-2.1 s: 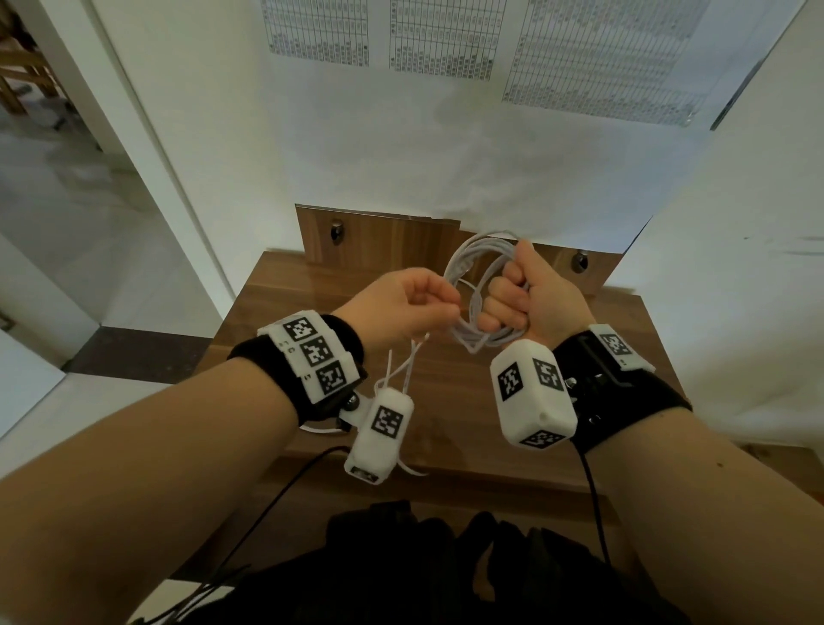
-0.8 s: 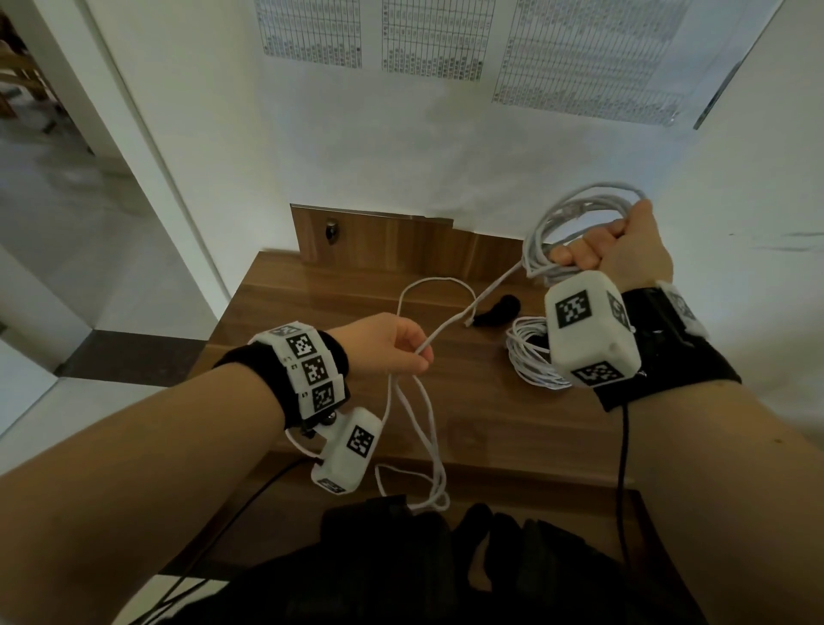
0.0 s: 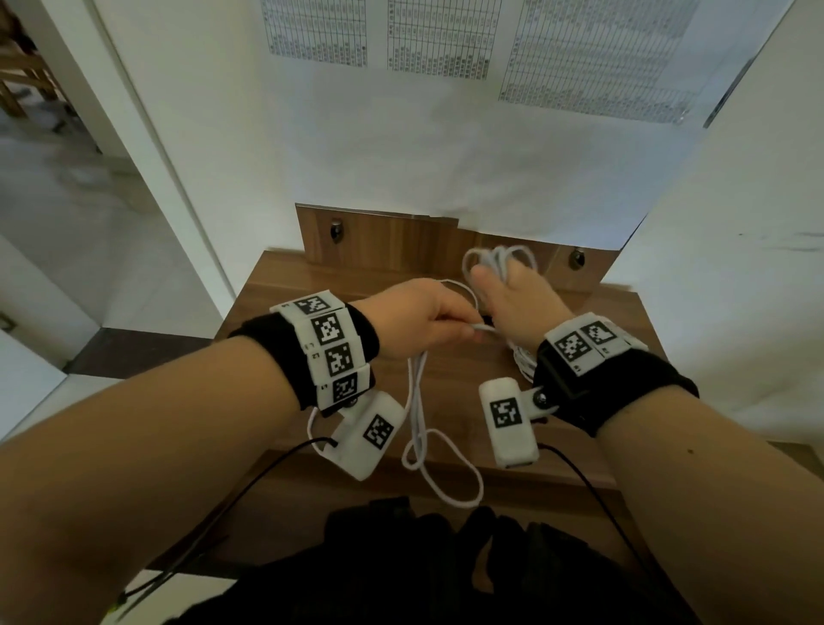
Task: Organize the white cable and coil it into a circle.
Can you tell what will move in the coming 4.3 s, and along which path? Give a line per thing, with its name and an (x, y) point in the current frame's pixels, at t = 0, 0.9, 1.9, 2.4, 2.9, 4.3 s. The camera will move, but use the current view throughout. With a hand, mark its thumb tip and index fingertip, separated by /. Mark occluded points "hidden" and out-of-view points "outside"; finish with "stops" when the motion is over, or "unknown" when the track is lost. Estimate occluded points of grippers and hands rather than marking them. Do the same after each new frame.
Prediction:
white cable: (496, 268) (472, 317) (490, 297) (495, 304) (502, 314) (486, 321)
left hand: (472, 328)/(483, 336) (406, 271)/(395, 314) (454, 288)/(473, 290) (422, 297)/(422, 279) (406, 282)/(419, 282) (320, 246)/(330, 246)
right hand: (475, 265)/(476, 292) (501, 263)/(509, 300) (506, 247)/(505, 285) (515, 263)/(518, 295) (517, 276)/(516, 309) (504, 294)/(511, 329)

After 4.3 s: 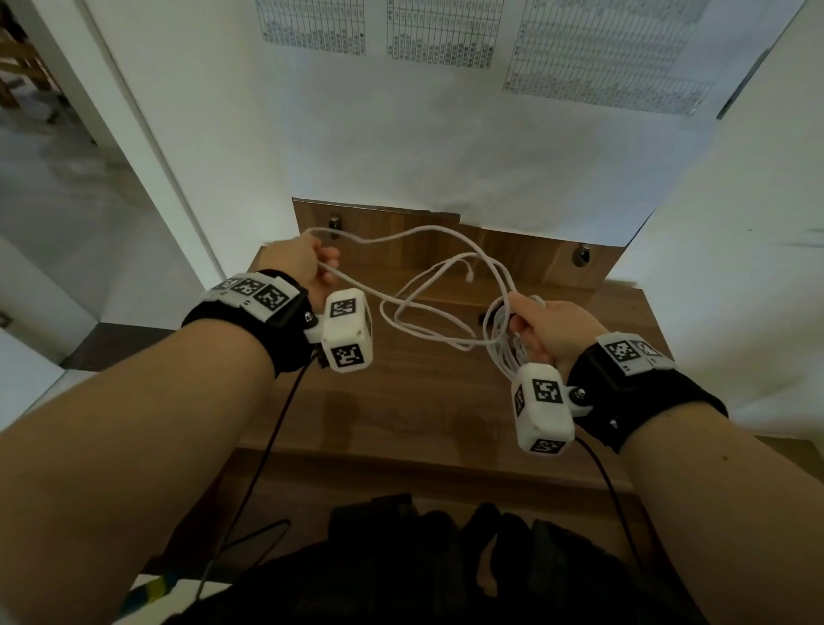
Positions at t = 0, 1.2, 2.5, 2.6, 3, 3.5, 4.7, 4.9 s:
white cable: (489, 322) (479, 291) (485, 329) (482, 327) (504, 278) (553, 268) (526, 300) (475, 321)
left hand: (317, 244)/(327, 244) (499, 380)/(500, 383) (442, 284)/(450, 311) (435, 290)/(442, 314) (446, 329)/(458, 338) (438, 376)/(445, 376) (417, 356)/(400, 380) (399, 342)/(389, 362)
right hand: (508, 294)/(514, 331) (499, 288)/(496, 318) (515, 279)/(518, 312) (522, 271)/(525, 301) (565, 235)/(559, 264) (642, 236)/(619, 259) (551, 258)/(536, 267) (538, 272)/(535, 280)

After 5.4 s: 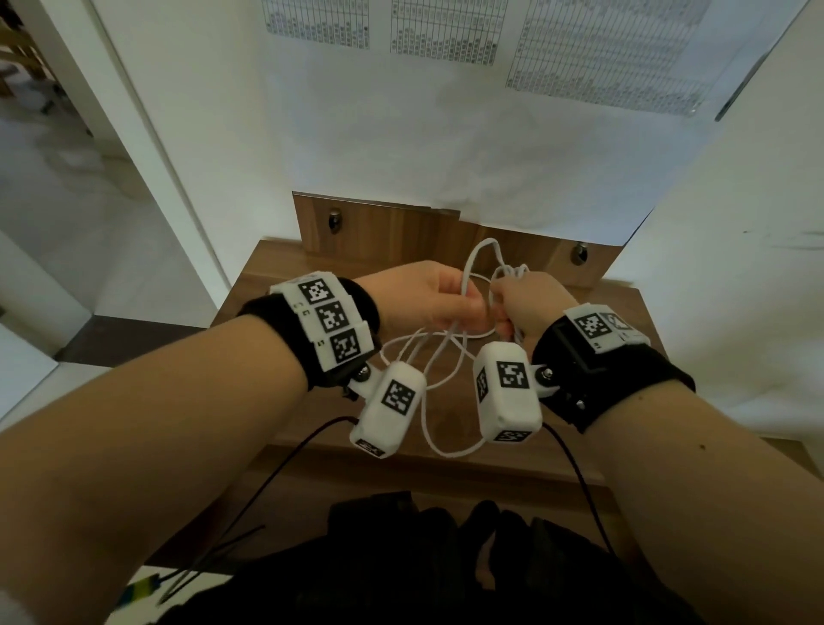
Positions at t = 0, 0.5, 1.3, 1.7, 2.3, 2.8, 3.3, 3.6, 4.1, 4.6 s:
white cable: (479, 290) (455, 305) (501, 354) (519, 333) (455, 334) (465, 301) (534, 235) (539, 250) (522, 287) (470, 349)
left hand: (482, 304)/(484, 316) (430, 272)/(424, 314) (481, 380)/(471, 374) (488, 331)/(485, 329) (434, 298)/(422, 295) (415, 275)/(426, 303) (426, 343)/(433, 355) (453, 361)/(462, 344) (490, 346)/(488, 342) (480, 329)/(466, 318)
right hand: (490, 290)/(495, 294) (496, 250)/(505, 279) (620, 240)/(594, 265) (514, 275)/(511, 295) (455, 299)/(480, 332) (516, 239)/(517, 279) (620, 194)/(603, 224) (606, 219)/(600, 238) (526, 247)/(520, 265) (466, 281)/(472, 328)

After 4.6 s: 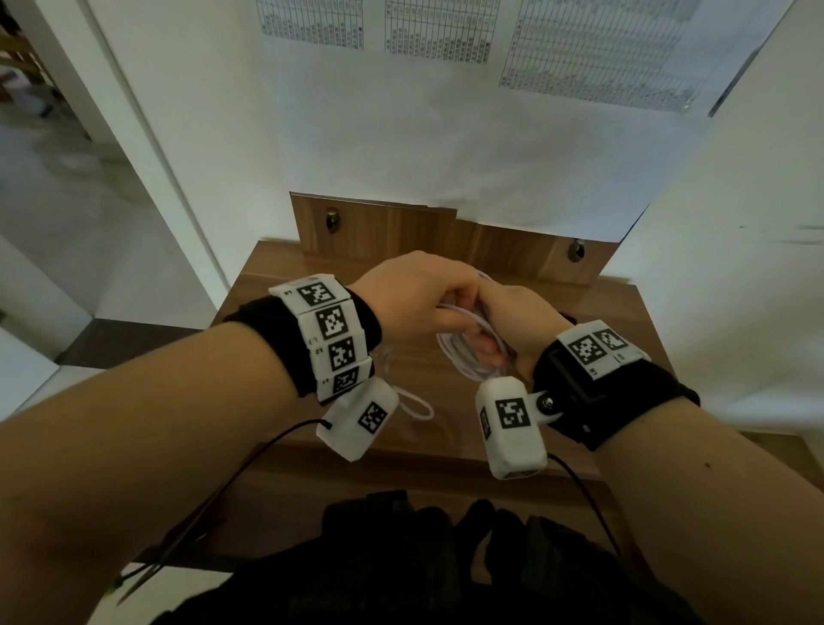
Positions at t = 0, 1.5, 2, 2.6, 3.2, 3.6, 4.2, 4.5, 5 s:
white cable: (466, 345) (517, 285) (520, 292) (493, 282) (507, 285) (525, 295) (506, 289) (494, 282) (524, 279)
left hand: (475, 325)/(462, 315) (430, 267)/(433, 269) (402, 326)/(404, 324) (425, 307)/(419, 280) (433, 300)/(436, 302) (361, 202)/(382, 217) (380, 255)/(386, 244) (451, 294)/(452, 272) (414, 205)/(419, 207)
right hand: (462, 278)/(468, 324) (512, 252)/(522, 281) (521, 257)/(530, 285) (469, 273)/(478, 286) (485, 270)/(494, 291) (519, 281)/(537, 310) (491, 279)/(509, 301) (473, 278)/(487, 301) (516, 258)/(525, 282)

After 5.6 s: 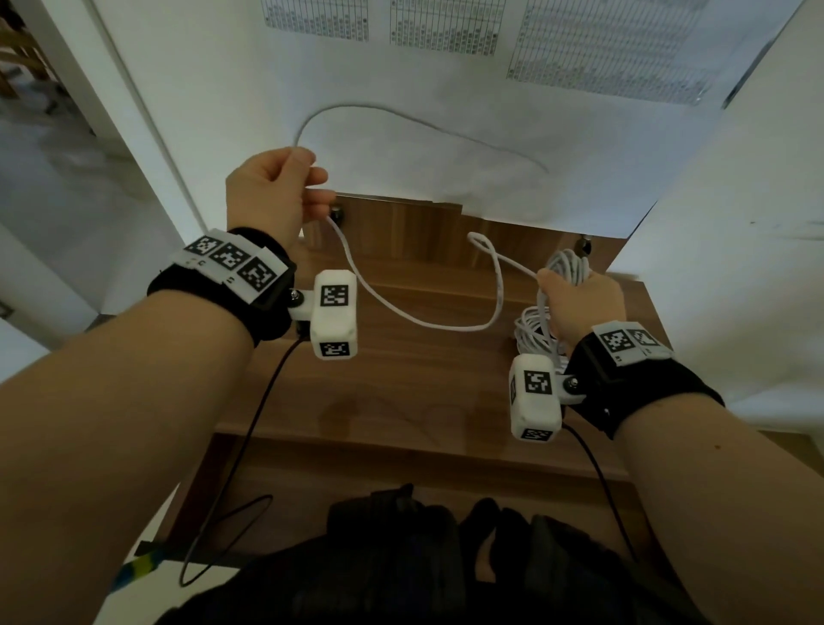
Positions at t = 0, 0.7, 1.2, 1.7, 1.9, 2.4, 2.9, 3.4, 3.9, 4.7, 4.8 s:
white cable: (547, 286) (521, 285) (463, 312) (457, 275) (462, 269) (519, 252) (537, 244) (512, 249) (474, 316) (485, 283) (487, 278)
left hand: (307, 156)/(313, 157) (445, 234)/(432, 288) (409, 232)/(425, 250) (446, 266)/(455, 281) (445, 274)/(460, 272) (474, 333)/(477, 321) (479, 352)/(498, 339) (486, 321)/(473, 339) (446, 265)/(446, 283) (448, 256)/(469, 268) (447, 260)/(469, 266)
right hand: (544, 270)/(557, 294) (506, 266)/(509, 286) (467, 290)/(483, 313) (507, 218)/(505, 255) (517, 212)/(512, 248) (584, 213)/(566, 243) (535, 212)/(512, 248) (467, 261)/(479, 272) (460, 298)/(471, 322) (539, 220)/(539, 267) (544, 220)/(543, 268)

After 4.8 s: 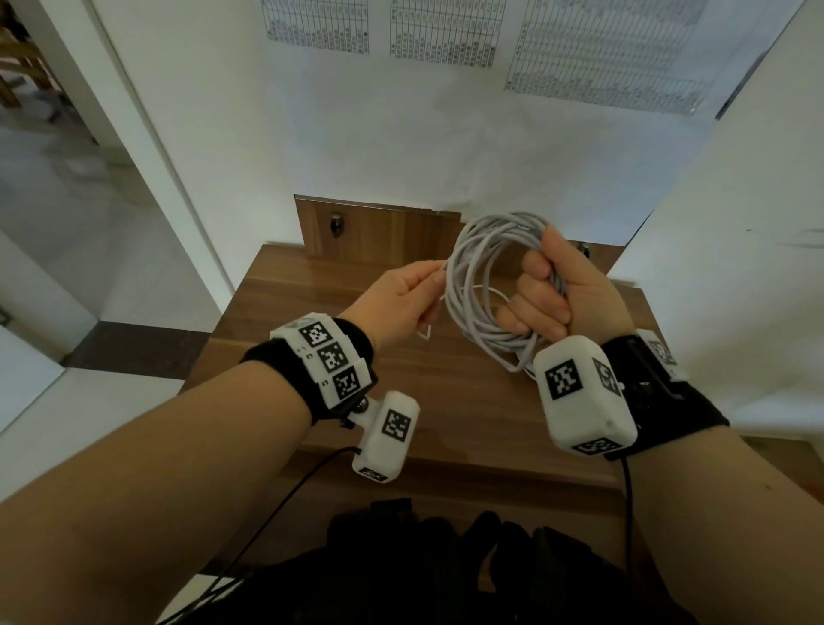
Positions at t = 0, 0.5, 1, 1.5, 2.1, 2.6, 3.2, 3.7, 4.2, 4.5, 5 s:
white cable: (487, 286) (541, 236) (559, 239) (474, 303) (439, 357) (496, 273) (502, 267) (492, 271) (493, 283) (469, 295) (450, 318)
left hand: (446, 269)/(468, 274) (438, 325)/(457, 310) (480, 354)/(502, 354) (496, 328)/(482, 317) (462, 285)/(445, 282) (408, 276)/(428, 288) (432, 312)/(447, 316) (434, 304)/(439, 293) (453, 311)/(453, 312) (461, 298)/(452, 308) (435, 295)/(439, 299)
right hand: (543, 229)/(542, 276) (616, 187)/(600, 232) (629, 199)/(598, 238) (494, 238)/(440, 286) (463, 300)/(475, 339) (563, 221)/(552, 268) (567, 226)/(542, 264) (543, 239)/(507, 263) (563, 242)/(522, 276) (552, 242)/(510, 288) (513, 243)/(472, 301)

